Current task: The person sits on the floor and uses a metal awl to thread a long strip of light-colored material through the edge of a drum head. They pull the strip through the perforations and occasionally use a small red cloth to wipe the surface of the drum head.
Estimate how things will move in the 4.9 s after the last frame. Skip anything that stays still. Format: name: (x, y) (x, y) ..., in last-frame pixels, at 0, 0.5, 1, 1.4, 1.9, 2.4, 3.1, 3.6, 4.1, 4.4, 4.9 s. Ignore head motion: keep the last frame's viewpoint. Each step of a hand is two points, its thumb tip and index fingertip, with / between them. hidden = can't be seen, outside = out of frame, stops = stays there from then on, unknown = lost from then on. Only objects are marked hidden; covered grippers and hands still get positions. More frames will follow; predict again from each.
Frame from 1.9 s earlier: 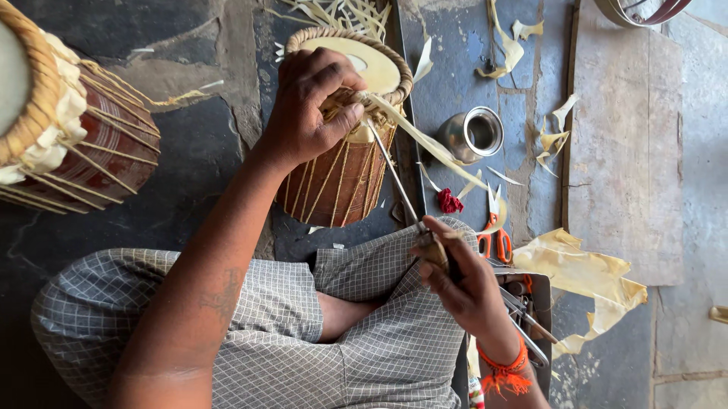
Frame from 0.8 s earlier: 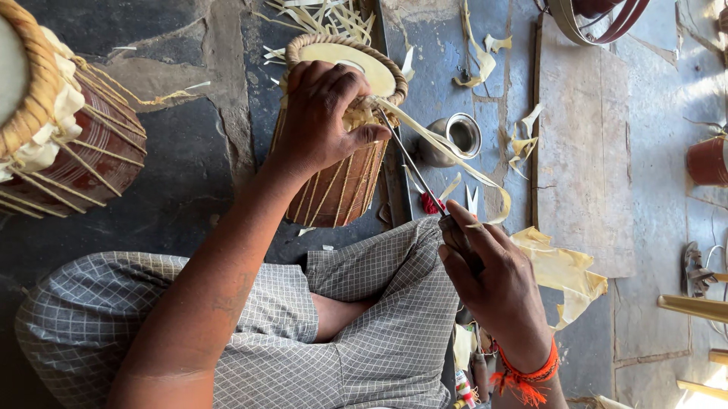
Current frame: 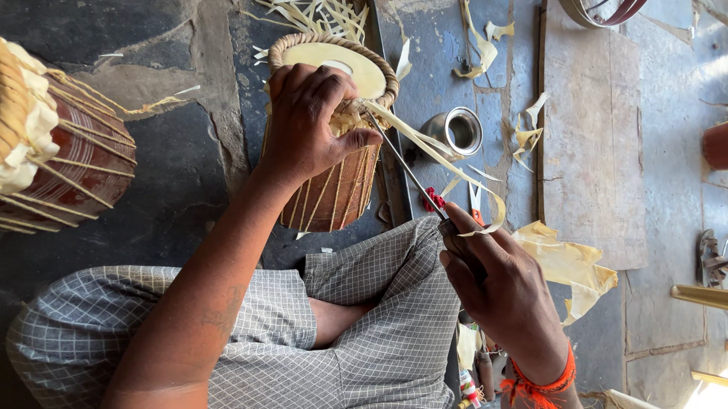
small wooden tabla drum: (328, 139) (330, 141) (322, 135) (318, 144) (315, 139) (317, 133) (301, 136) (302, 137) (301, 146) (305, 140) (310, 153)
metal awl with wooden handle: (437, 209) (436, 212) (443, 195) (428, 184) (384, 164) (383, 162) (382, 177) (394, 158) (451, 138) (557, 151) (526, 226)
long pale rawhide strip: (448, 166) (447, 165) (449, 134) (418, 188) (426, 140) (428, 149) (413, 151) (435, 120) (413, 151) (414, 154) (436, 178)
left hand: (384, 142)/(348, 96) (381, 144)/(340, 102) (400, 143)/(352, 103) (367, 136)/(331, 106) (329, 85)/(318, 89) (329, 87)/(315, 88) (314, 99)/(296, 95) (311, 102)/(306, 94) (315, 129)/(313, 114) (321, 134)/(314, 118) (358, 151)/(339, 140)
right hand: (445, 256)/(449, 206) (435, 248)/(439, 214) (450, 237)/(452, 187) (430, 207)/(431, 171) (385, 189)/(390, 166) (384, 182)/(390, 159) (384, 199)/(374, 176) (391, 177)/(397, 147) (471, 165)/(452, 120) (561, 174)/(546, 142) (489, 256)/(474, 243)

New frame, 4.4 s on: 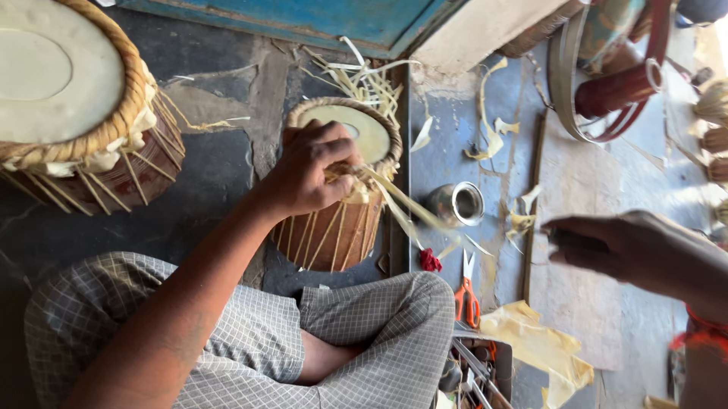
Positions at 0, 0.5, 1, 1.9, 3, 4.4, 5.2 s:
small wooden tabla drum: (337, 187) (339, 199) (337, 192) (337, 191) (352, 189) stops
metal awl with wooden handle: (548, 235) (518, 298) (443, 191) (462, 220) (509, 194) (506, 185) (519, 181)
long pale rawhide strip: (427, 216) (443, 240) (380, 176) (416, 198) (397, 277) (420, 266) (416, 268)
left hand: (351, 185)/(348, 170) (379, 204)/(365, 192) (358, 182)/(358, 165) (354, 185)/(355, 167) (370, 214)/(373, 199) (384, 208)/(386, 202) (380, 213)/(382, 201)
right hand: (551, 256)/(540, 227) (481, 320)/(468, 306) (499, 183)/(469, 194) (447, 220)/(457, 216) (676, 202)/(599, 173) (639, 166)/(660, 153) (656, 139)/(659, 129)

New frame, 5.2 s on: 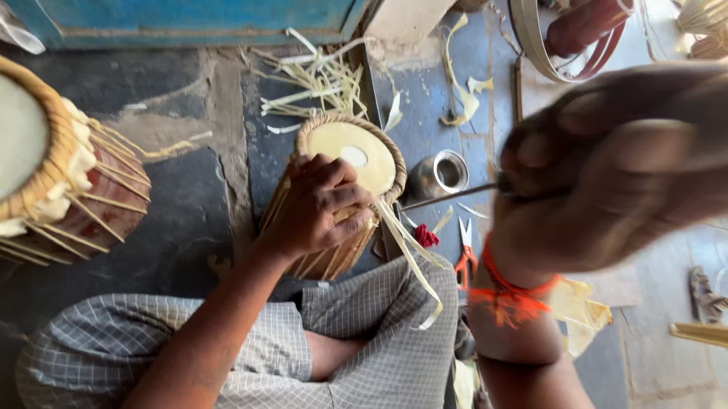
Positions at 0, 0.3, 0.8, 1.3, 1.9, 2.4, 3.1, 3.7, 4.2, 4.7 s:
small wooden tabla drum: (336, 195) (329, 194) (350, 245) (356, 259) (333, 196) (331, 176) (329, 174) (328, 174) (329, 171) (330, 164)
metal awl with wooden handle: (500, 185) (533, 257) (575, 304) (497, 293) (427, 281) (399, 260) (397, 255) (396, 245) (363, 224) (330, 233)
long pale rawhide strip: (414, 267) (418, 258) (382, 350) (403, 372) (299, 56) (319, 63) (408, 81) (381, 56) outside outside
left hand: (367, 215)/(367, 202) (368, 205)/(360, 203) (355, 309)/(368, 280) (377, 319)/(368, 300) (350, 139)/(324, 154) (356, 136)/(332, 146) (376, 187)/(339, 139) (376, 175)/(332, 135) (334, 116)/(320, 130) (333, 110)/(317, 125)
right hand: (653, 126)/(656, 103) (656, 243)/(640, 220) (558, 324)/(567, 289) (467, 334)/(462, 307) (427, 323)/(438, 283) (407, 307)/(413, 264) (392, 286)/(406, 253) (403, 280)/(405, 242) (376, 256)/(368, 229) (349, 256)/(321, 232)

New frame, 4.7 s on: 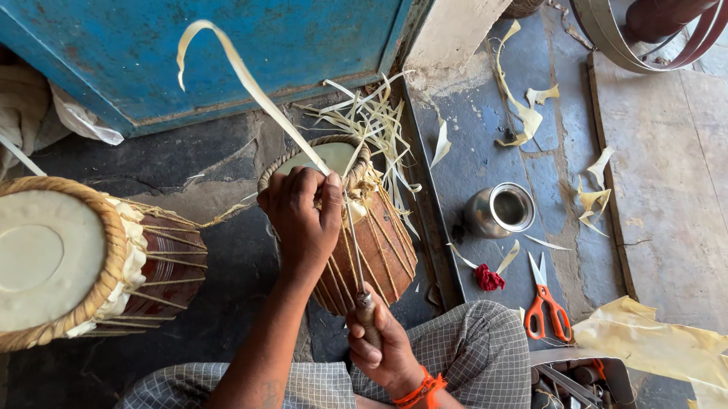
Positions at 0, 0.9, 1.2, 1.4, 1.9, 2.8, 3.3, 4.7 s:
small wooden tabla drum: (341, 227) (343, 227) (343, 232) (345, 237) (353, 266) (372, 306) (380, 335) (368, 322)
metal awl with wooden handle: (361, 286) (365, 278) (356, 287) (365, 281) (402, 326) outside stops
long pale rawhide strip: (248, 82) (246, 83) (259, 85) (276, 92) (351, 154) (424, 380) (441, 388) (347, 337)
left hand: (336, 177)/(325, 192) (334, 178)/(326, 194) (339, 185)/(329, 199) (347, 196)/(338, 208) (367, 246)/(358, 247) (400, 349)/(399, 343) (407, 387)/(383, 390) (385, 345)/(377, 338)
right hand: (383, 308)/(357, 283) (367, 306)/(369, 276) (366, 311)/(353, 286) (378, 300)/(362, 275) (403, 368)/(410, 325) outside (445, 406)/(451, 396) (411, 397)/(404, 388)

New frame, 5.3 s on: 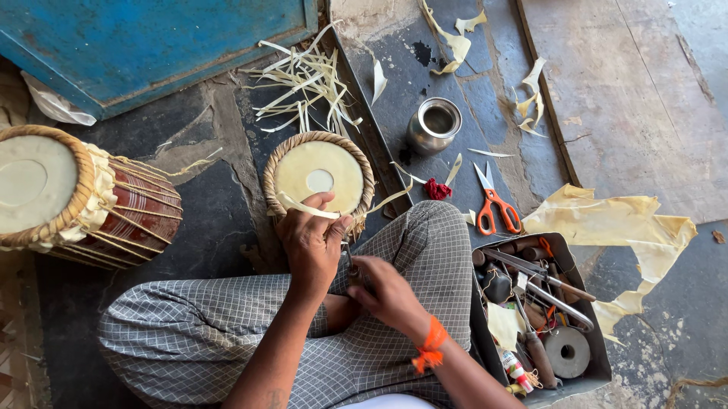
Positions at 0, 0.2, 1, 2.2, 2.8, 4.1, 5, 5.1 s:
small wooden tabla drum: (318, 193) (315, 184) (344, 163) (323, 188) (324, 189) (322, 179) (324, 181) (323, 187)
metal awl with wooden handle: (351, 268) (346, 261) (396, 216) (355, 299) stops
long pale rawhide strip: (309, 210) (303, 175) (366, 85) (341, 214) (354, 235) (366, 237) (363, 269) (361, 273)
left hand: (351, 218)/(340, 217) (340, 191)/(329, 192) (377, 142)/(377, 131) (344, 234)/(349, 223) (345, 239)/(344, 213) (346, 231)/(343, 210) stops
right hand: (356, 287)/(354, 259) (343, 278)/(338, 257) (390, 250)/(390, 231) (351, 244)/(358, 233) (353, 259)/(361, 244) (367, 252)/(373, 251) (372, 335)/(384, 330) (372, 346)/(388, 338)

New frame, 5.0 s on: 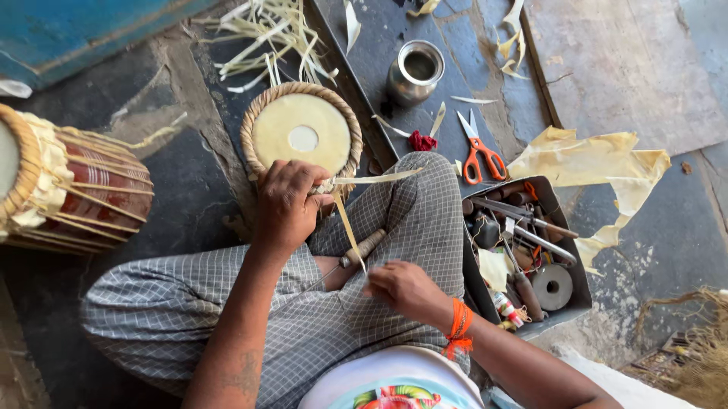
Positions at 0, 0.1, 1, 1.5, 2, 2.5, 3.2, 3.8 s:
small wooden tabla drum: (301, 145) (301, 153) (305, 144) (297, 135) (293, 134) (295, 133) (292, 129) (297, 133)
metal awl with wooden handle: (347, 260) (347, 260) (479, 178) (400, 135) (300, 109) (368, 221) (363, 189) hidden
long pale rawhide strip: (349, 233) (347, 236) (337, 259) stops
small red cloth: (422, 142) (422, 142) (422, 142) (422, 142) (422, 142) (422, 142) (435, 134) (450, 37)
left hand: (332, 198)/(324, 179) (333, 200)/(325, 178) (329, 179)/(326, 172) (326, 175)/(325, 168) (325, 174)/(324, 166) (322, 178)/(320, 166) (316, 179)/(317, 162) (322, 183)/(321, 165)
right hand: (365, 295)/(376, 289) (366, 306)/(381, 296) (550, 176)/(539, 145) (559, 125)/(559, 51) (424, 166)/(408, 142) (386, 236)/(379, 209) (446, 121)/(445, 116) (476, 10)/(455, 21)

